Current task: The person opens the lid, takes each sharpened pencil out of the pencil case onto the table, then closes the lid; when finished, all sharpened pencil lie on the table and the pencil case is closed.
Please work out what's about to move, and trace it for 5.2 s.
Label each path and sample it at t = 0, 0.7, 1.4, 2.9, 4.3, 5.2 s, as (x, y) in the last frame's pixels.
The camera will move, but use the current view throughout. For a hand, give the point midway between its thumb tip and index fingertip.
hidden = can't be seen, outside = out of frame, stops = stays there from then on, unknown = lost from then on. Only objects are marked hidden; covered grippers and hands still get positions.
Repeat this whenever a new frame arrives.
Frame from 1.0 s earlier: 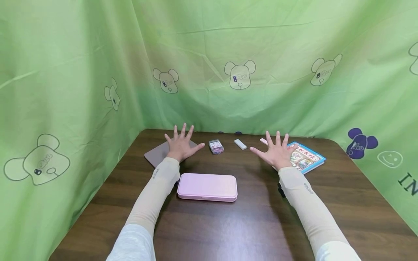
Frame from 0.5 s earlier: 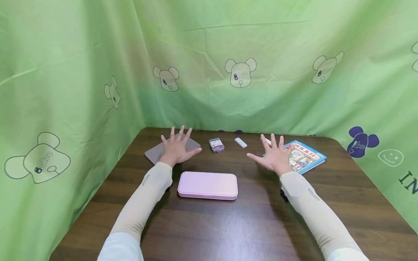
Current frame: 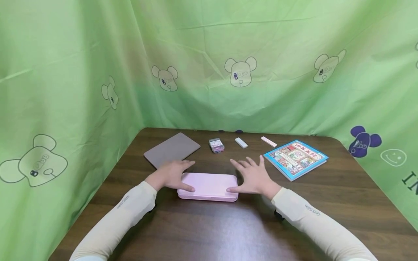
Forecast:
black pencil: hidden hidden hidden hidden (239, 167) (264, 180)
left hand: (197, 176) (189, 186) (187, 184) stops
right hand: (233, 175) (229, 187) (231, 164) (234, 186) (269, 170) (296, 184)

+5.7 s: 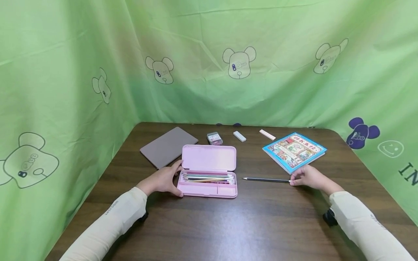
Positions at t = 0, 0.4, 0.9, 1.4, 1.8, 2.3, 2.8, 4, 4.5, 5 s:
pale yellow pencil: hidden hidden hidden hidden hidden hidden hidden (222, 171) (236, 170) (255, 174)
right hand: (295, 185) (296, 184) (287, 178) (271, 176) (255, 174) (236, 178) (232, 182) (248, 173) (263, 174) (281, 179)

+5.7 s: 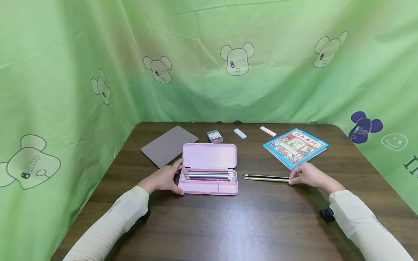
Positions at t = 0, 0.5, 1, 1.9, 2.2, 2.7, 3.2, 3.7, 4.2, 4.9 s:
right hand: (294, 184) (294, 183) (283, 179) (255, 174) (245, 174) (236, 177) (235, 180) (234, 180) (233, 182) (241, 174)

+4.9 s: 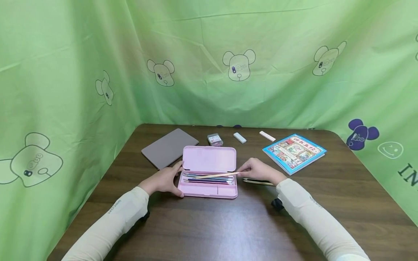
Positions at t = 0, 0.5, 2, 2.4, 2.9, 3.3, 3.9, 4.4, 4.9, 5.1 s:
orange-yellow pencil: (217, 175) (233, 174) (269, 184) (268, 183) stops
right hand: (241, 177) (254, 176) (295, 193) (296, 188) (278, 180) (259, 177) (241, 176) (234, 182) stops

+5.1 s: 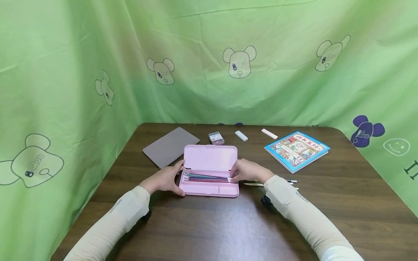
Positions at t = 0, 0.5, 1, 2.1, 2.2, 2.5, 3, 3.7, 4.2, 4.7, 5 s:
dark blue pencil: hidden hidden (212, 174) (249, 173) (251, 174) (262, 180) (267, 185) stops
right hand: (234, 182) (234, 182) (239, 176) (280, 179) (283, 181) (295, 187) (300, 193) (299, 192) (291, 187) (272, 182) (259, 178)

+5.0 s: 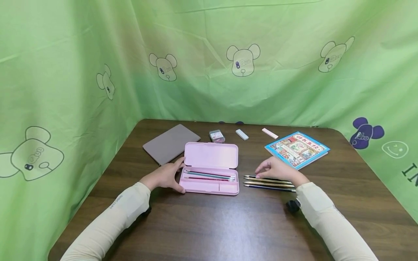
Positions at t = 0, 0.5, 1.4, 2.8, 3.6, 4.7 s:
red pencil: (210, 179) (210, 179) (210, 179) (235, 172) (266, 183) (271, 190)
right hand: (260, 177) (243, 176) (234, 180) (260, 177) (294, 190) (295, 190)

